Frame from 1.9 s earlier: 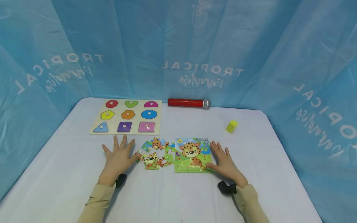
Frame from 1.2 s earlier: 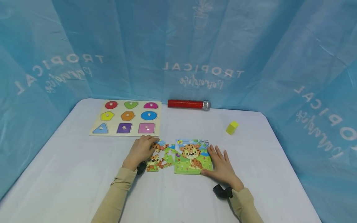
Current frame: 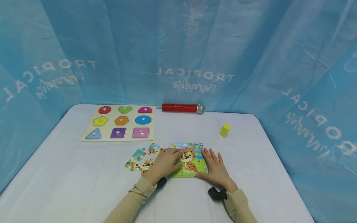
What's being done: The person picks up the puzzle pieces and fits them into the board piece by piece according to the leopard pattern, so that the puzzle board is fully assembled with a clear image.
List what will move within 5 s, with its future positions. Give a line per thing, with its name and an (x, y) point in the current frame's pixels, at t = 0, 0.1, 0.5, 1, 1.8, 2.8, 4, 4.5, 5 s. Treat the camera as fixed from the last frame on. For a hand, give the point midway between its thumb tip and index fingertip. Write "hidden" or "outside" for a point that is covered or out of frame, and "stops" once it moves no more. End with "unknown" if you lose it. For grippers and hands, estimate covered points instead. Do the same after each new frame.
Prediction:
jigsaw piece with leopard forehead: (155, 149) (155, 149) (155, 149) (155, 149) (154, 148) (148, 148) (174, 143) (179, 148) (180, 147)
left hand: (179, 159) (180, 163) (183, 163) (171, 153) (152, 147) (147, 148) (175, 143) (179, 158) (177, 156)

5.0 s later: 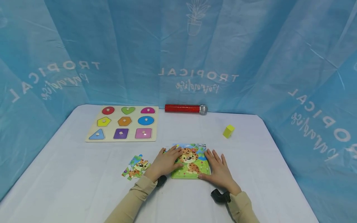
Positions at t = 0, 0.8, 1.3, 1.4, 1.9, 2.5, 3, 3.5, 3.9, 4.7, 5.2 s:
jigsaw piece with leopard face: (143, 164) (143, 164) (143, 164) (143, 164) (143, 164) (143, 164) (143, 164) (143, 164) (143, 164) (141, 164) (169, 156)
left hand: (180, 157) (175, 157) (174, 156) (173, 156) (181, 157) (180, 158) (182, 158) (185, 157) (180, 156) (141, 164) (169, 155)

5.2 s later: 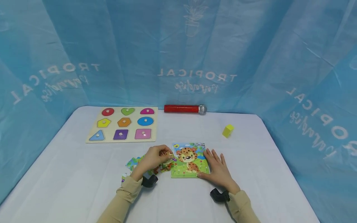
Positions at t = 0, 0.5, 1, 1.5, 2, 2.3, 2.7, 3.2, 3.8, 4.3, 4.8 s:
jigsaw piece with leopard face: (168, 155) (187, 152) (190, 155) (190, 156) stops
jigsaw piece with pond and spots: (160, 151) (160, 151) (160, 151) (160, 151) (160, 151) (160, 151) (161, 150) (173, 152) (196, 156) stops
left hand: (169, 155) (188, 151) (186, 162) (188, 166) (187, 163) (176, 157) (157, 151) (170, 153) (190, 162) (192, 168) (191, 166)

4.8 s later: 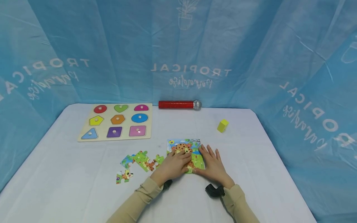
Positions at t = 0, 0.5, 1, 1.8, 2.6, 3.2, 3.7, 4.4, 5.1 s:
green grass jigsaw piece: (141, 157) (141, 157) (141, 157) (140, 156) (175, 165) stops
blue jigsaw piece with leaves: (127, 161) (127, 161) (127, 161) (127, 161) (127, 161) (127, 161) (127, 161) (129, 159) (145, 152)
left hand: (187, 163) (187, 162) (187, 161) (137, 155) (171, 164) (171, 166) (153, 162) (127, 159) (143, 147)

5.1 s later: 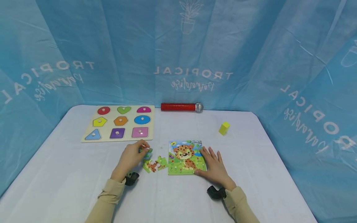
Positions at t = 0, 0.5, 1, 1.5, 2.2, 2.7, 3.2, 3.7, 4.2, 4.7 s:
blue jigsaw piece with leaves: (147, 153) (182, 150) (192, 148) (194, 146) stops
jigsaw piece with leopard body: (152, 166) (152, 166) (152, 166) (152, 166) (152, 166) (151, 166) (150, 166) (149, 164) (169, 161) (188, 163)
left hand: (146, 148) (176, 143) (184, 158) (194, 157) (196, 154) (173, 153) (144, 164) (148, 164) (168, 160) (185, 160)

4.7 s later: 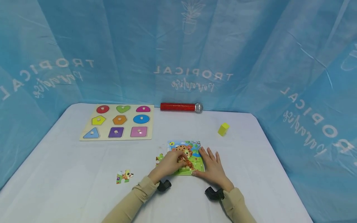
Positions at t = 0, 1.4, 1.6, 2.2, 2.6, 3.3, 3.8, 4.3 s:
right hand: (192, 160) (192, 160) (192, 160) (192, 161) (192, 160) (186, 167) stops

